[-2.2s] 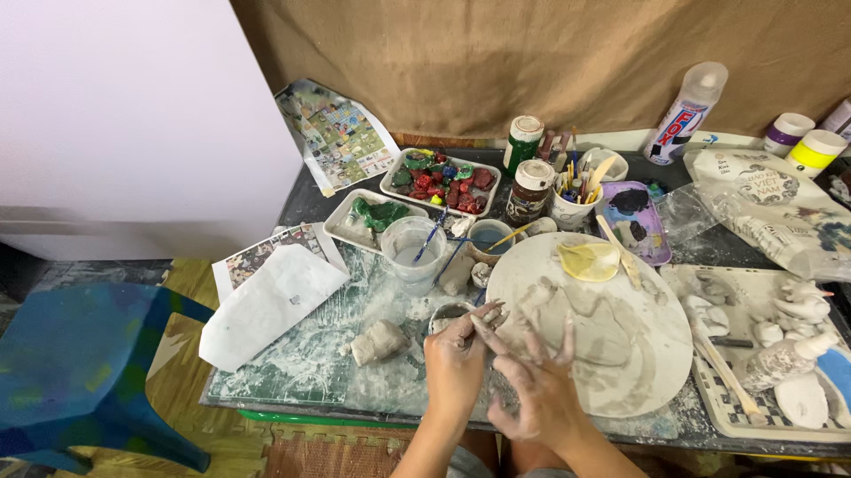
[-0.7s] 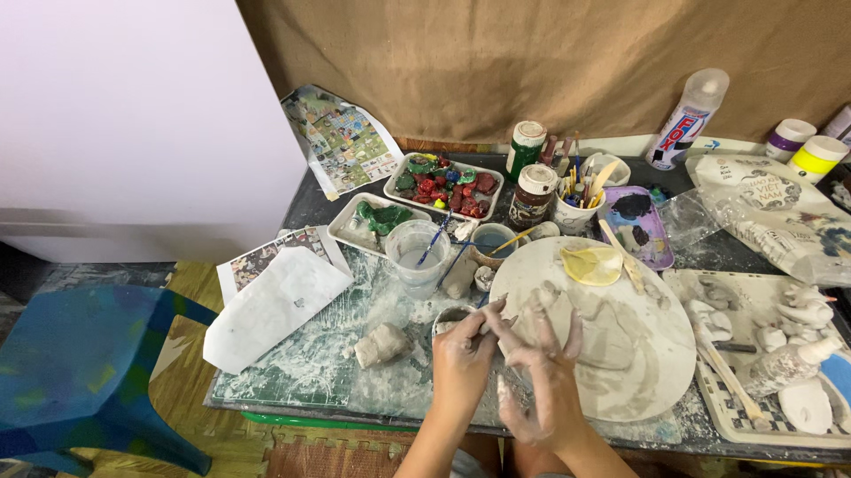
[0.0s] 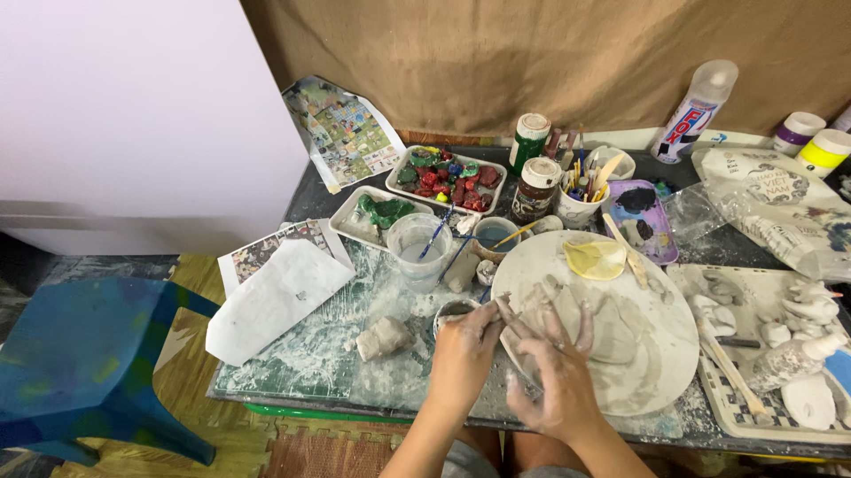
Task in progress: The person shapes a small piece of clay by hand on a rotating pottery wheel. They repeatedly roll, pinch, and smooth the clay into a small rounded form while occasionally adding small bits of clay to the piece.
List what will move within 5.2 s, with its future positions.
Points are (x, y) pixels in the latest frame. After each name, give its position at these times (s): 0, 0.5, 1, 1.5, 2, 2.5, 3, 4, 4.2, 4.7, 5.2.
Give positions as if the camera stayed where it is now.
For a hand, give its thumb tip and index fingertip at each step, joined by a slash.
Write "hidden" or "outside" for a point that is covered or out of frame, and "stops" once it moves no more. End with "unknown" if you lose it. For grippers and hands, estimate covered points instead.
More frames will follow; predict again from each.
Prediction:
small piece of gray clay: (493, 316) (498, 314) (499, 313) (499, 314) (495, 313) (505, 319) (495, 318) (442, 319) (462, 322) (493, 329) (505, 334)
left hand: (499, 323)/(501, 304) (501, 326)/(491, 278) (499, 325)/(483, 273) (501, 321)/(488, 278) (494, 323)/(484, 273) (498, 322)/(508, 312) (482, 310)/(501, 311) (423, 302)/(447, 324) (451, 298)/(469, 329) (488, 311)/(497, 333) (499, 315)/(509, 344)
right hand: (511, 372)/(522, 349) (517, 367)/(525, 352) (512, 375)/(522, 355) (518, 369)/(530, 347) (507, 381)/(518, 369) (531, 367)/(538, 354) (527, 368)/(535, 351) (474, 368)/(488, 347) (491, 372)/(504, 352) (521, 379)/(533, 362) (530, 382)/(536, 365)

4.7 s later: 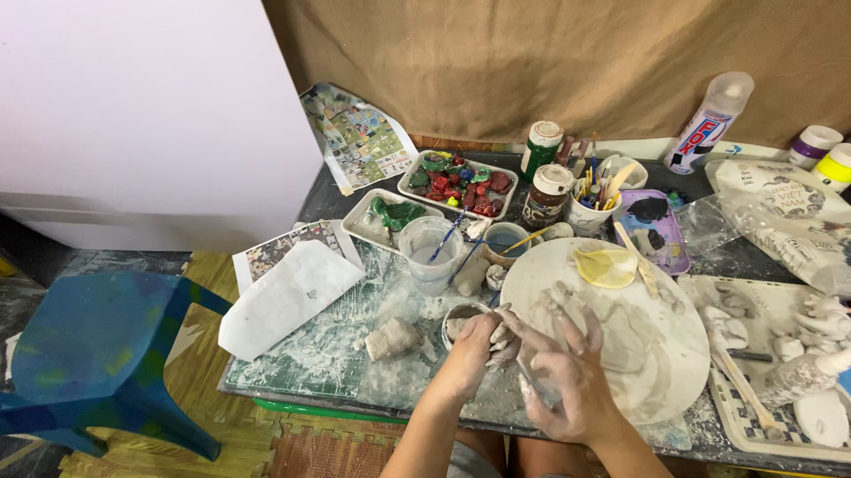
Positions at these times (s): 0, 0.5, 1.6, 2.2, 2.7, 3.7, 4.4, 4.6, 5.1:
small piece of gray clay: (503, 332) (515, 337) (552, 332) (563, 337) (575, 332) (621, 344) (625, 340) (623, 333) (618, 332)
left hand: (498, 314)/(507, 336) (509, 318)/(519, 347) (539, 312)/(556, 330) (552, 317)/(562, 339) (565, 322)/(574, 334) (619, 350)/(624, 335) (628, 345)/(624, 336) (628, 340)/(622, 331) (618, 331)/(617, 328)
right hand: (530, 382)/(543, 366) (540, 386)/(546, 369) (570, 387)/(579, 371) (590, 385)/(600, 362) (606, 409)/(619, 394) (634, 360)/(628, 332) (632, 349)/(623, 324) (630, 344)/(621, 324) (635, 331)/(623, 334)

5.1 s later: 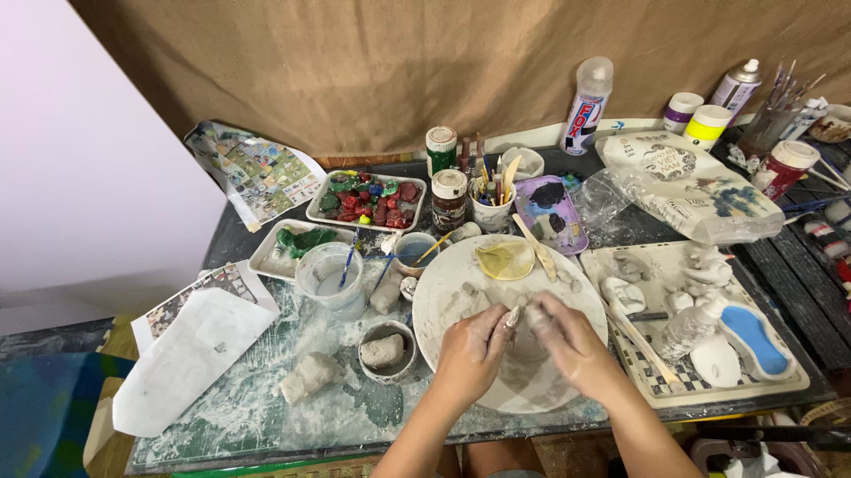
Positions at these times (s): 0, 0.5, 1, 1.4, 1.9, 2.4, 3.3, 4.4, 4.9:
small piece of gray clay: (516, 320) (521, 333) (526, 340) (521, 344) (519, 340) (518, 335) (515, 331) (532, 341) (609, 371)
left hand: (509, 321)/(510, 317) (505, 328)/(512, 328) (515, 346)/(521, 342) (526, 358)/(533, 342) (522, 347)/(522, 309) (522, 345)/(513, 297) (512, 342)/(504, 296) (529, 354)/(528, 316) (602, 382)/(608, 370)
right hand: (533, 315)/(526, 320) (525, 353)/(514, 347) (560, 341)/(536, 330) (529, 369)/(521, 328) (522, 367)/(515, 328) (518, 359)/(515, 322) (518, 354)/(514, 316) (535, 366)/(527, 333) (605, 394)/(604, 353)

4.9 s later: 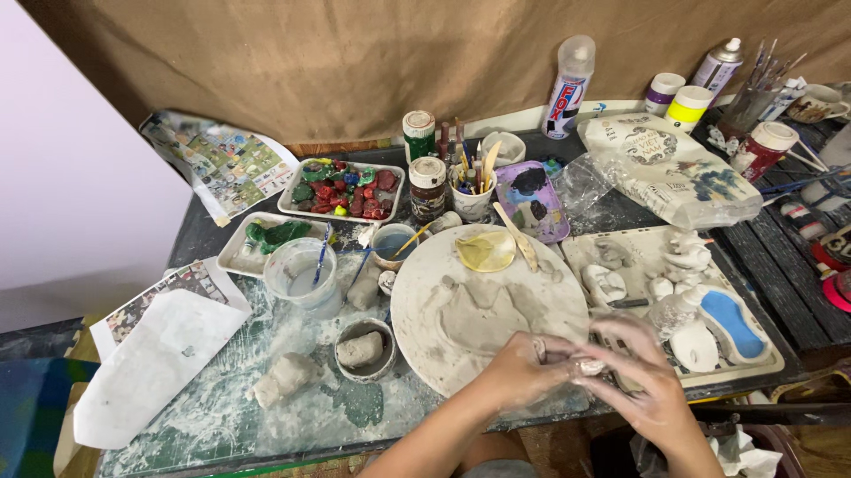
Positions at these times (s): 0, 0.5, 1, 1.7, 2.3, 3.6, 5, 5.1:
small piece of gray clay: (586, 361) (594, 348) (574, 334) (557, 323) (556, 320) (472, 337) (362, 346) (365, 347)
left hand: (580, 372)/(586, 360) (594, 359)/(602, 350) (576, 341)/(580, 325) (552, 334)/(552, 298) (554, 322)/(553, 280) (475, 344)/(465, 298) (378, 361)/(349, 323) (375, 360)/(347, 319)
right hand: (582, 385)/(581, 345) (589, 369)/(608, 336) (572, 359)/(573, 316) (549, 348)/(554, 307) (547, 343)/(554, 307) (478, 365)/(478, 321) (395, 404)/(402, 382) (388, 418)/(394, 392)

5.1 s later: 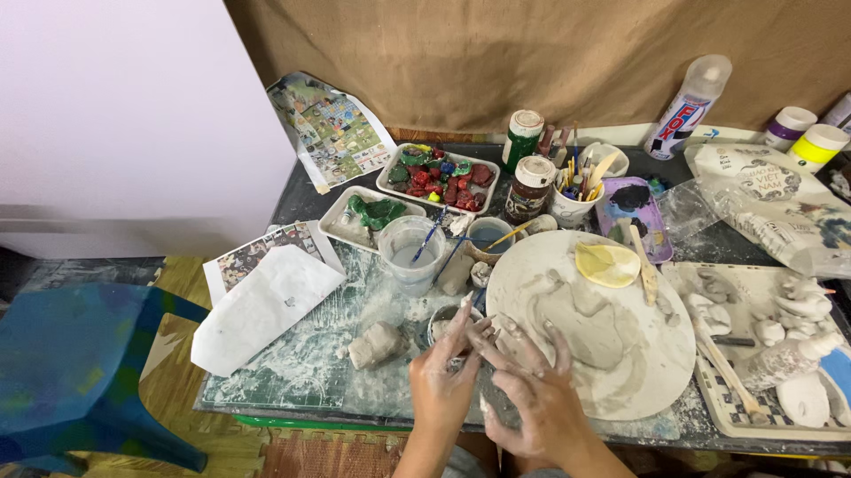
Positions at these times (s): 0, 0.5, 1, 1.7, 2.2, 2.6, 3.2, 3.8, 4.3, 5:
small piece of gray clay: (476, 332) (476, 331) (475, 329) (479, 326) (481, 327) (482, 329) (484, 327) (510, 337) (536, 351) (545, 345)
left hand: (480, 347)/(465, 301) (482, 346)/(466, 301) (480, 341)/(457, 301) (480, 341)/(471, 299) (486, 337)/(469, 296) (485, 339)/(468, 299) (485, 337)/(467, 299) (503, 343)/(499, 317) (530, 349)/(520, 310) (537, 352)/(531, 311)
right hand: (488, 405)/(502, 381) (491, 395)/(503, 375) (496, 391)/(509, 367) (495, 391)/(507, 370) (500, 383)/(511, 363) (500, 382)/(509, 364) (500, 385)/(511, 368) (546, 362)/(552, 339) (548, 357)/(541, 334) (556, 340)/(542, 335)

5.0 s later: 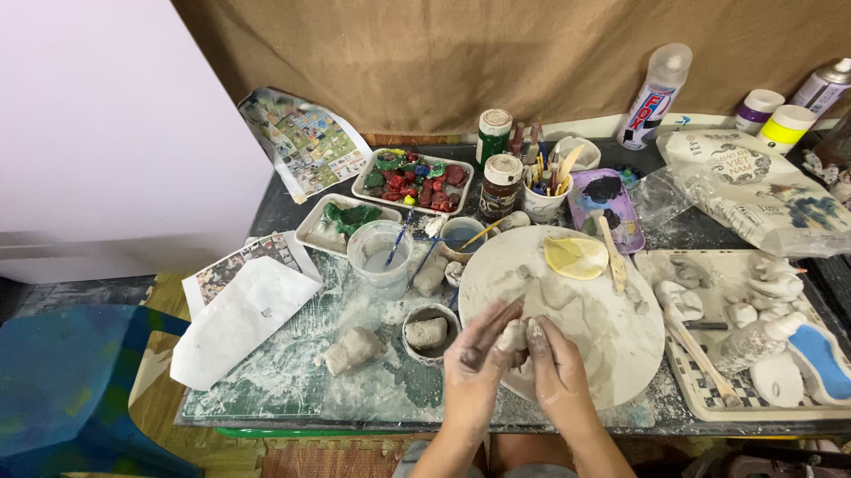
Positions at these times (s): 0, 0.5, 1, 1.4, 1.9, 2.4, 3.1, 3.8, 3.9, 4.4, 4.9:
small piece of gray clay: (517, 337) (405, 327) (406, 340) (425, 334) (428, 331) (442, 332) (452, 339) (416, 332) (418, 337) (427, 338) (435, 333)
left hand: (506, 345)/(499, 305) (404, 325)/(411, 310) (410, 352)/(405, 320) (430, 349)/(422, 324) (431, 345)/(417, 305) (446, 343)/(439, 318) (443, 339)/(446, 321) (413, 346)/(408, 323) (417, 351)/(414, 328) (436, 346)/(434, 329) (440, 340)/(437, 327)
right hand: (530, 331)/(518, 328) (451, 386)/(453, 349) (448, 367)/(460, 339) (440, 391)/(456, 376) (445, 393)/(456, 378) (467, 374)/(479, 365) (472, 358)/(486, 334) (442, 374)/(440, 346) (434, 377)/(440, 350) (443, 381)/(447, 365) (444, 396)/(454, 370)

